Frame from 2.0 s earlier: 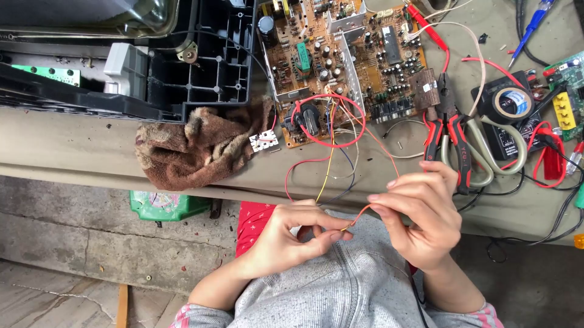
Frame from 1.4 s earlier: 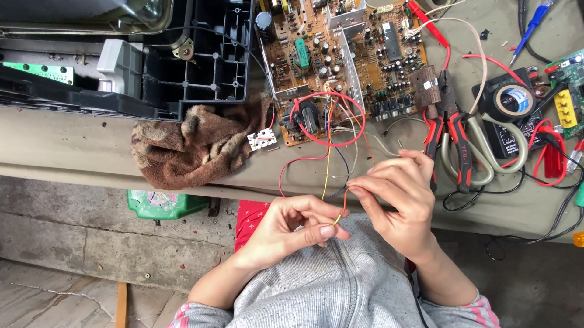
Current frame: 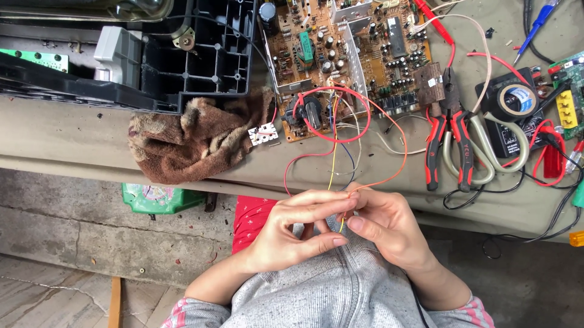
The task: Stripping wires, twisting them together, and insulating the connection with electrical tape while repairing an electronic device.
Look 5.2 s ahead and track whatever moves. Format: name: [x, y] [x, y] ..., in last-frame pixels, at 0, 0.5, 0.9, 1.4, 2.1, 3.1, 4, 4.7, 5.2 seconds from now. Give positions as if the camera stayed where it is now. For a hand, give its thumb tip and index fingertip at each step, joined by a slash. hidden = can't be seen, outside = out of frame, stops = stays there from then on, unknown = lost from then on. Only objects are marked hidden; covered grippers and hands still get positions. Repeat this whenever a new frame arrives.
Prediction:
red and black pliers: [449, 135] [449, 135] [449, 135] [449, 135] [448, 125] [391, 241] [384, 242] stops
orange wire: [405, 155] [405, 154] [405, 154] [405, 151] [397, 143] [405, 150] stops
yellow wire: [332, 169] [332, 168] [332, 168] [331, 168] [325, 164] [321, 166] [313, 167] [314, 166] [321, 164]
left hand: [345, 242]/[350, 203] [346, 245]/[355, 205] [345, 251]/[353, 206] [341, 247]/[347, 199] [328, 244]/[336, 197] [338, 253]/[353, 214] [336, 255]/[352, 208] [333, 252]/[340, 238] [330, 250]/[352, 200]
right hand: [353, 221]/[344, 216] [350, 222]/[349, 211] [349, 222]/[348, 222] [349, 212]/[345, 207] [428, 156]/[441, 149] [397, 269]/[398, 269] [390, 261]/[389, 263] [393, 256]/[390, 264] [392, 266]/[386, 269]

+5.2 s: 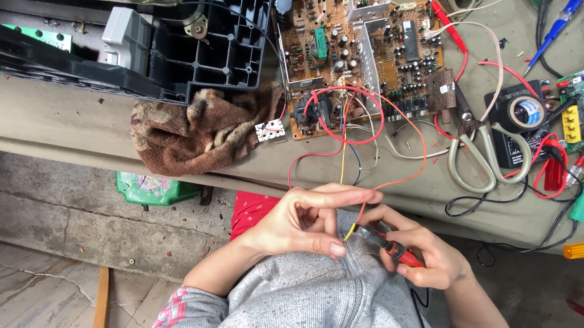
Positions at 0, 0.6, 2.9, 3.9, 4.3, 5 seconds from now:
red and black pliers: [391, 246] [379, 239] [455, 134] stops
black electrical tape roll: [526, 112] [526, 112] [526, 112] [419, 190] [355, 195] [375, 201]
yellow wire: [343, 166] [341, 166] [355, 157] stops
left hand: [342, 253]/[366, 204] [329, 240]/[357, 185] outside [381, 229]/[379, 197] [367, 223]/[355, 166] [362, 233]/[355, 214]
right hand: [400, 272]/[392, 274] [382, 259]/[358, 252] unknown

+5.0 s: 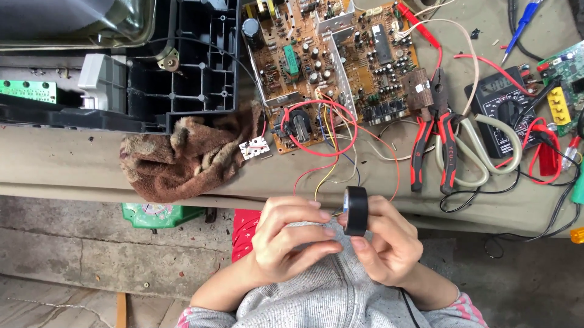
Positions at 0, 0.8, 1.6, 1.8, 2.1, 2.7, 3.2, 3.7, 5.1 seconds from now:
black electrical tape roll: [355, 210] [359, 215] [354, 218] [338, 220] [341, 218] [349, 222] [337, 212] [336, 215] [347, 217]
left hand: [336, 248]/[328, 230] [227, 168]/[208, 144] [246, 191]/[236, 188] [290, 250]/[297, 204] [327, 238]/[358, 189] [332, 240]/[361, 196] [319, 227]/[355, 199] [316, 233]/[352, 206] [308, 228]/[322, 195]
right hand: [356, 240]/[350, 228] [356, 238]/[352, 223] [352, 238]/[351, 225] [345, 240]/[342, 225] [340, 236]/[340, 221] [336, 249]/[343, 230] [324, 235]/[330, 225] [323, 234]/[330, 226] [337, 236]/[349, 229]

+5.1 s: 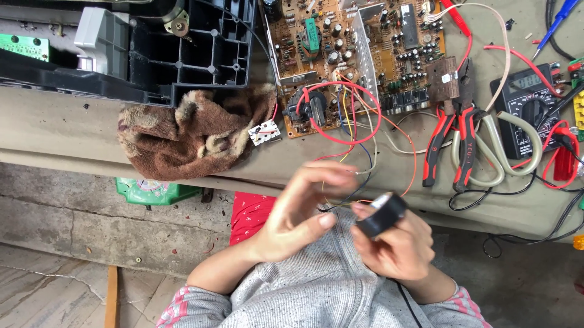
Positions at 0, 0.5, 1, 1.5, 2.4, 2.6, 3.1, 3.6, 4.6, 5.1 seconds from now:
black electrical tape roll: [381, 214] [374, 221] [369, 223] [367, 219] [360, 215] [361, 216] [366, 214] [356, 213] stops
left hand: [329, 221]/[344, 186] [342, 238]/[344, 227] [331, 225]/[342, 225] [342, 233]/[339, 220] [329, 216]/[332, 221] [335, 221]/[335, 225] [346, 228]/[340, 218] [331, 215]/[328, 218] [341, 233]/[335, 222] [336, 230]/[329, 217]
right hand: [353, 230]/[366, 223] [348, 242]/[363, 228] [346, 247]/[363, 234] [347, 245]/[366, 234] [342, 243]/[357, 230] [345, 244]/[361, 229] [347, 240]/[363, 228] [344, 235]/[352, 223] [357, 228]/[354, 226] [347, 233]/[349, 225]

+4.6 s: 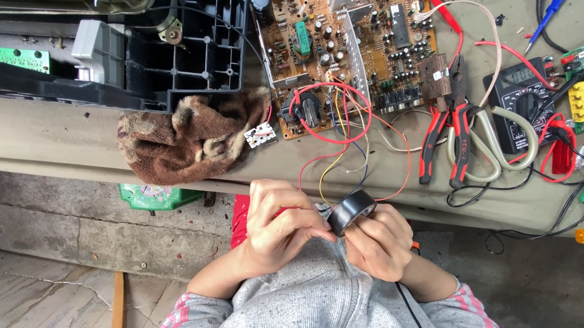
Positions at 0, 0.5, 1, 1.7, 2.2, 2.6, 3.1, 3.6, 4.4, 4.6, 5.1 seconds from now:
black electrical tape roll: [350, 212] [348, 213] [346, 210] [348, 206] [347, 192] [330, 203] [346, 205] [362, 194] [336, 194] [331, 193] [334, 218]
left hand: [331, 231]/[325, 220] [326, 228]/[321, 216] [330, 231]/[324, 219] [313, 215]/[297, 236] [322, 215]/[300, 228] [305, 200]/[285, 215] [319, 218]/[300, 238] [338, 239]/[334, 244] [336, 228]/[318, 227] [331, 220]/[320, 213] [332, 240]/[323, 212]
right hand: [350, 226]/[347, 224] [340, 231]/[342, 224] [337, 235]/[344, 224] [332, 226]/[345, 219] [342, 217]/[349, 206] [316, 225]/[332, 220] [331, 229]/[347, 224] [356, 219]/[353, 207] [398, 221]/[375, 210] [490, 157]/[488, 148] [485, 152]/[498, 123]

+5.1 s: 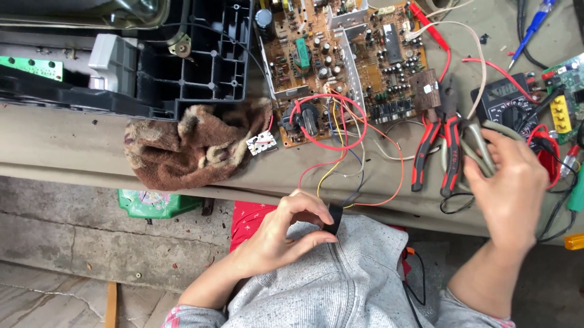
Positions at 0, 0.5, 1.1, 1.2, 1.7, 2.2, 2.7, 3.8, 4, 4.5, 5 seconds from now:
black electrical tape roll: [332, 220] [335, 224] [380, 226] [371, 231] [376, 242] [366, 244] [358, 242] [369, 219] [371, 218] [364, 213] [362, 208]
scissors with grey-green handles: [474, 141] outside [442, 309] [428, 310] [405, 285] [405, 276] [470, 275] [449, 202] [450, 200] [443, 197] [442, 197]
left hand: [330, 240]/[322, 214] [333, 258]/[317, 225] [368, 271]/[371, 277] [366, 267]/[383, 280] [351, 266]/[374, 291] [334, 258]/[354, 288] [348, 280]/[318, 251] [352, 304]/[355, 255] [361, 292]/[362, 253] [352, 273]/[357, 247] [355, 253]/[354, 247]
right hand: [474, 159]/[485, 132] [561, 199]/[580, 192] outside/[406, 317] outside/[404, 323] [479, 300]/[394, 308] [473, 286]/[401, 302] [424, 299]/[419, 267] [390, 218]/[411, 214] [394, 212]/[411, 211] [386, 214]/[405, 211] [381, 213]/[404, 211]

